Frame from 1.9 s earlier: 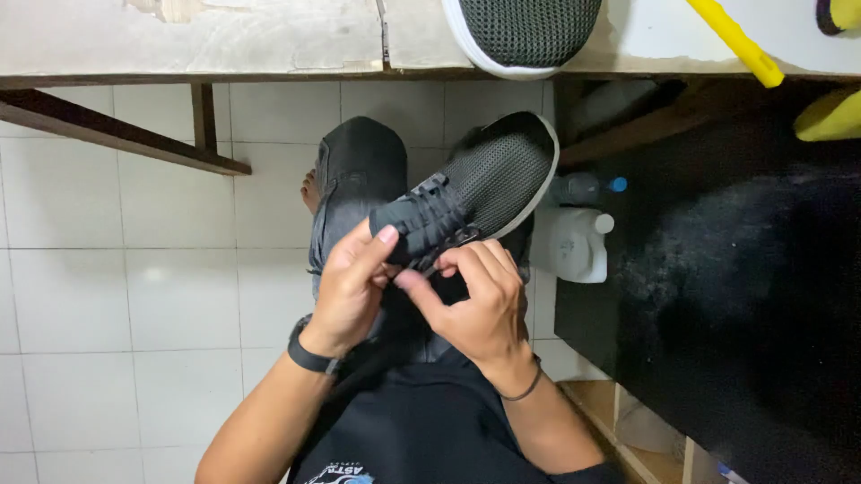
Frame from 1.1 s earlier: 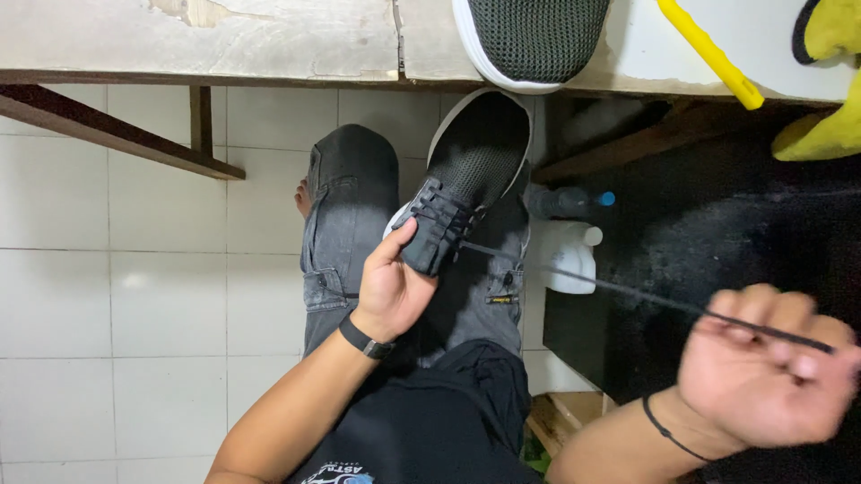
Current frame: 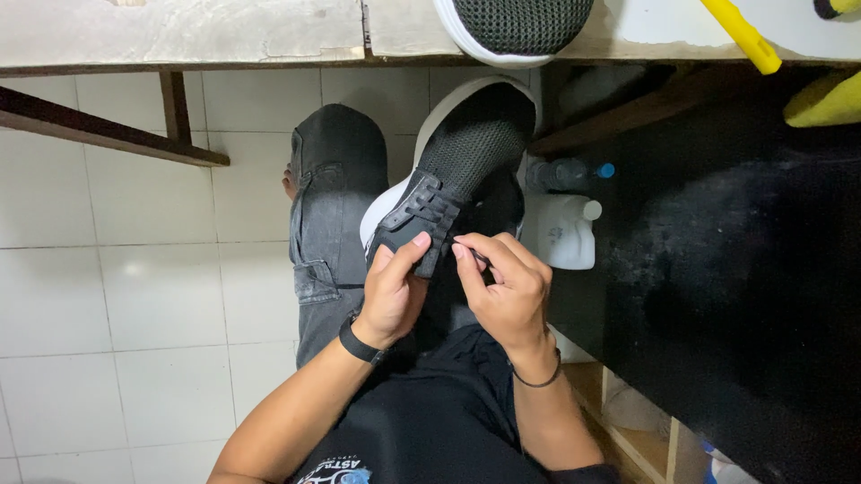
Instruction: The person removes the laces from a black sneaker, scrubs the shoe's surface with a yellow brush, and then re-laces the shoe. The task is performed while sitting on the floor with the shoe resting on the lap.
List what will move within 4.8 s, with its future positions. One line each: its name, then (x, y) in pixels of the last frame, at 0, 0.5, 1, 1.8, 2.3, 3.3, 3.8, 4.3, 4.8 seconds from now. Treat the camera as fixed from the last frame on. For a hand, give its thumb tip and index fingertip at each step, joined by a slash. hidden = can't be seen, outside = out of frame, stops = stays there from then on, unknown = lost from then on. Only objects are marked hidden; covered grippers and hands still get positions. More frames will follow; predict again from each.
black mesh sneaker with white sole: (448, 175) (451, 180) (456, 189) (456, 201) (449, 256) (403, 301) (402, 301) (344, 256) (340, 259)
black shoelace: (464, 247) (454, 243) (449, 244) (458, 238) (515, 260) (403, 303) (439, 275) (484, 254) (385, 243)
left hand: (422, 232)/(434, 213) (422, 224)/(442, 217) (429, 231)/(443, 241) (443, 247)/(452, 272) (423, 237)/(430, 252) (400, 238)/(414, 268) (409, 253)/(410, 273) (348, 249)/(322, 240) (335, 242)/(345, 235)
right hand: (461, 243)/(455, 241) (459, 243)/(455, 240) (452, 246)/(450, 247) (463, 240)/(464, 237) (601, 263)/(580, 255) (422, 293)/(438, 246) (467, 257)/(470, 281) (654, 213)/(612, 237) (386, 239)/(380, 234)

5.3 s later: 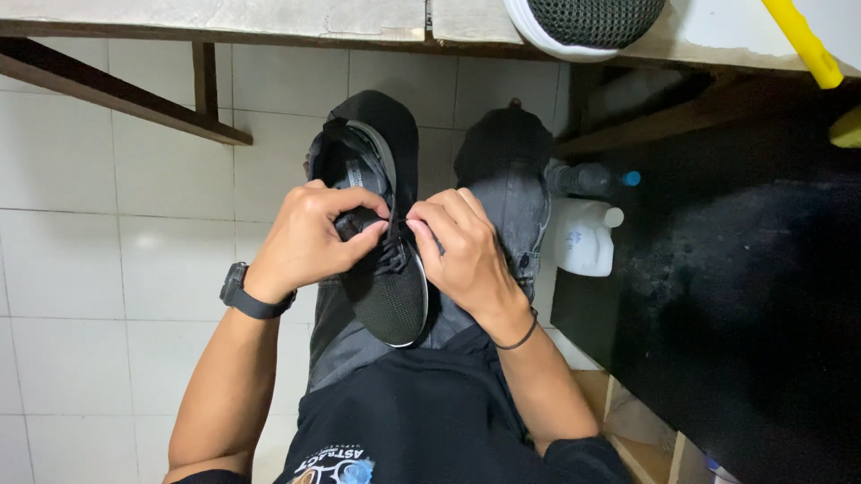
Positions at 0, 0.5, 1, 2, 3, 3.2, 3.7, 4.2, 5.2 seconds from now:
black mesh sneaker with white sole: (373, 235) (375, 236) (382, 241) (387, 244) (379, 239) (378, 239) (377, 242) (384, 254) (454, 261)
black shoelace: (404, 222) (405, 221) (402, 243) (404, 254) (368, 225) (327, 236) (352, 342) (421, 215) (538, 270)
left hand: (378, 228)/(386, 218) (387, 225)/(395, 217) (388, 211)/(382, 220) (391, 218)/(387, 224) (311, 212)/(320, 214) (221, 243)/(234, 242) (221, 422)/(223, 456) (377, 245)/(407, 204) (399, 237)/(370, 215)
right hand: (410, 218)/(410, 220) (412, 218)/(409, 218) (410, 238)/(416, 239) (408, 263)/(414, 256) (420, 247)/(420, 246) (424, 245)/(423, 249) (414, 240)/(411, 221) (411, 252)/(408, 249) (644, 313)/(596, 312)

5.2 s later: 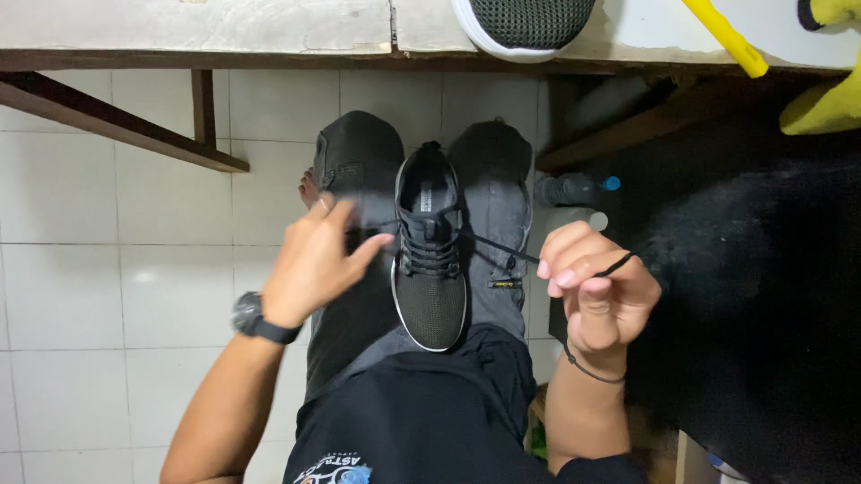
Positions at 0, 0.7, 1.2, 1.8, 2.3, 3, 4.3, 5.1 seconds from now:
black shoelace: (504, 250) (512, 274) (499, 211) (450, 246) (450, 257) (436, 252) (436, 229) (430, 262)
left hand: (384, 239)/(357, 221) (507, 294)/(452, 279) (453, 280)/(484, 243) (421, 256)/(418, 254) (418, 252)/(437, 240) (420, 279)/(420, 279) (436, 193)/(440, 182) (440, 230)/(424, 240)
right hand: (602, 282)/(563, 289) (474, 282)/(482, 292) (483, 226)/(500, 254) (484, 248)/(476, 264) (449, 257)/(450, 260) (474, 261)/(483, 232) (450, 199)/(437, 197) (455, 265)/(460, 206)

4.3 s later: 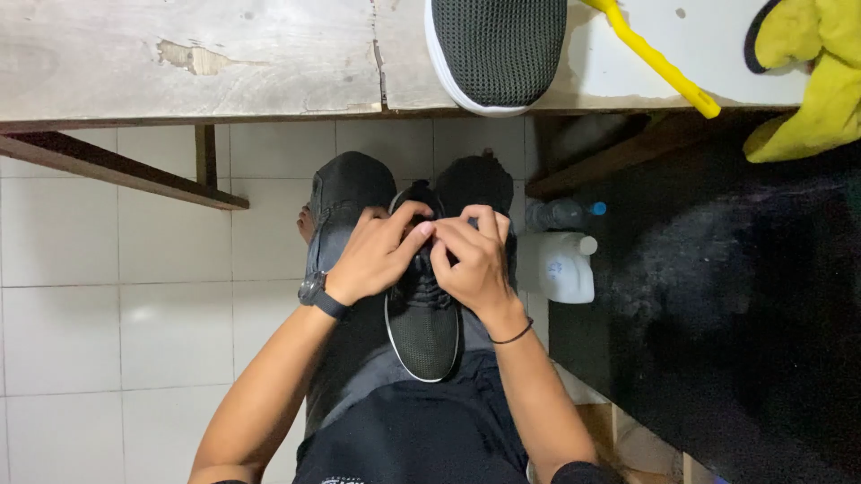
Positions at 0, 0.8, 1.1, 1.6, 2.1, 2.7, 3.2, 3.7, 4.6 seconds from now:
black mesh sneaker with white sole: (421, 285) (415, 293) (390, 344) (185, 50) outside outside stops
black mesh sneaker with white sole: (496, 54) (496, 54) (496, 54) (496, 54) outside (380, 283) (351, 322) (356, 310) (418, 294)
black shoelace: (428, 262) (423, 294) (385, 239) outside outside outside outside outside hidden
black shoelace: hidden hidden hidden hidden hidden hidden outside (262, 18) (478, 298)
left hand: (426, 228)/(430, 218) (432, 263)/(416, 273) (411, 303)/(390, 305) outside outside (361, 292)/(245, 159) (343, 342)/(264, 213) (345, 338)/(287, 212) (429, 279)/(398, 259)
right hand: (440, 233)/(427, 232) (446, 297)/(449, 240) outside/(443, 298) (334, 230)/(327, 161) (433, 101)/(506, 13) (476, 420)/(466, 390) outside (454, 149)/(434, 129) (558, 310)/(578, 340)

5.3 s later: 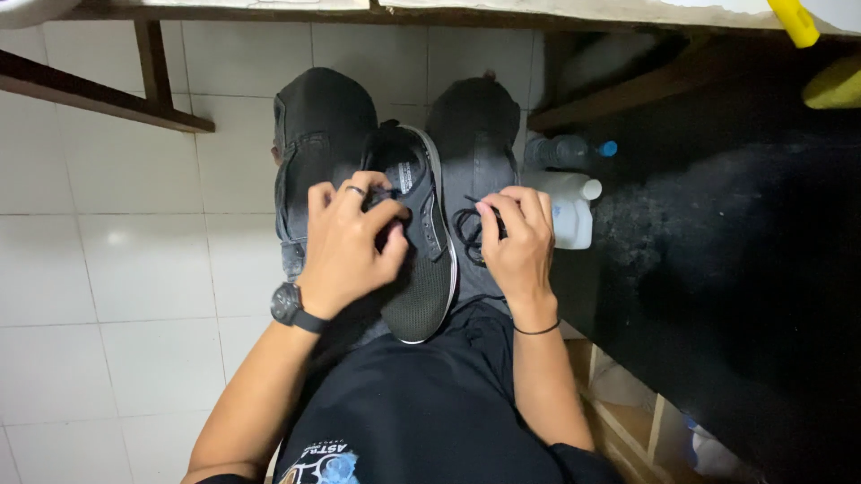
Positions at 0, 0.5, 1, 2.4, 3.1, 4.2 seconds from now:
black shoelace: (474, 231) (524, 264) hidden hidden hidden hidden
yellow cleaning brush: (792, 20) (792, 20) outside (462, 200) (460, 216) (465, 189)
left hand: (402, 230)/(400, 223) (439, 217)/(418, 243) (408, 212)/(413, 222) (406, 206)/(397, 228) (408, 209)/(399, 227) (404, 212)/(405, 224)
right hand: (484, 204)/(485, 202) (506, 170)/(514, 171) (699, 4)/(701, 17) (413, 222)/(439, 221) (415, 241)/(441, 236) (419, 200)/(447, 198)

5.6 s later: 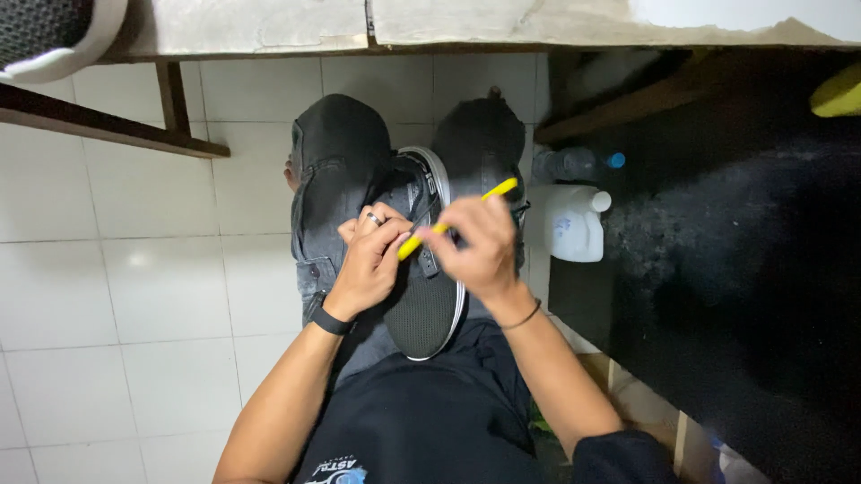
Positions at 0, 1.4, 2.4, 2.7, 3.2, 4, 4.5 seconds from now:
yellow cleaning brush: (457, 218) (466, 209) (495, 199) (493, 204) (472, 220) (472, 194) (544, 151)
left hand: (408, 231)/(414, 241) (410, 233)/(412, 246) (412, 231)/(408, 248) (411, 230)/(407, 245) (410, 230)/(408, 246) (408, 240)/(407, 250) (407, 254)/(403, 246)
right hand: (414, 230)/(439, 230) (425, 216)/(450, 218) (452, 204)/(470, 209) (447, 216)/(469, 220) (427, 236)/(451, 235) (426, 202)/(456, 204) (494, 146)/(521, 153)

